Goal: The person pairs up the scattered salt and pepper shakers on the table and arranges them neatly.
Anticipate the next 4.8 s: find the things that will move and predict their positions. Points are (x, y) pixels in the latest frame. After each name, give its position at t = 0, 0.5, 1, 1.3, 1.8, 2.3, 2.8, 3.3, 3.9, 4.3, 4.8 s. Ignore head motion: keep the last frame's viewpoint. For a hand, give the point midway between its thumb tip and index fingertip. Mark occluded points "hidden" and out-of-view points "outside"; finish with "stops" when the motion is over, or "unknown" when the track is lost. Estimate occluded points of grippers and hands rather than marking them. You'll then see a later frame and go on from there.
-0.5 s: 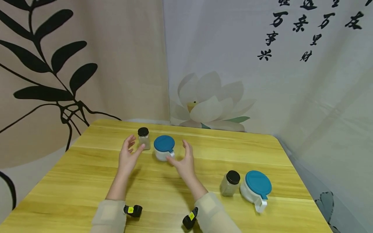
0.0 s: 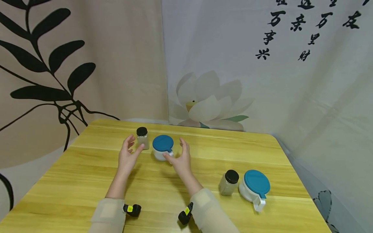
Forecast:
left hand: (134, 139) (136, 138) (134, 134) (134, 133) (135, 131) (137, 131) (138, 130) (140, 129) stops
right hand: (168, 145) (167, 144) (166, 143) (164, 143) (163, 143) stops

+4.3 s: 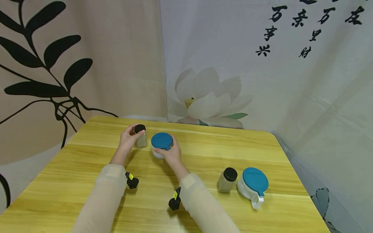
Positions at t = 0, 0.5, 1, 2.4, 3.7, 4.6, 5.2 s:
glass shaker with black cap: (141, 136) (142, 136) (142, 136) (143, 140) (144, 148) (146, 152) (147, 157)
white jug with blue lid: (162, 146) (163, 146) (165, 146) (169, 149) hidden (175, 158) (176, 162)
left hand: (139, 127) (141, 127) (141, 127) (141, 132) (143, 139) (144, 145) (145, 150)

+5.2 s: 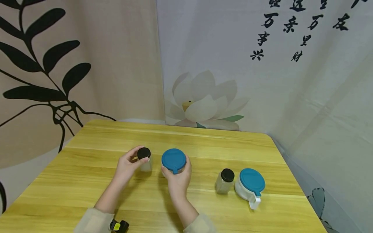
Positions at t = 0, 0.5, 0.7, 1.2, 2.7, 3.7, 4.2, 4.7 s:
glass shaker with black cap: (145, 159) (147, 162) (148, 163) (148, 166) (149, 169) stops
white jug with blue lid: (174, 163) (174, 166) (174, 167) (176, 169) (175, 173) stops
left hand: (143, 152) (145, 155) (145, 155) (145, 158) (147, 162) stops
right hand: (170, 159) (170, 161) (171, 163) (172, 165) (172, 170) stops

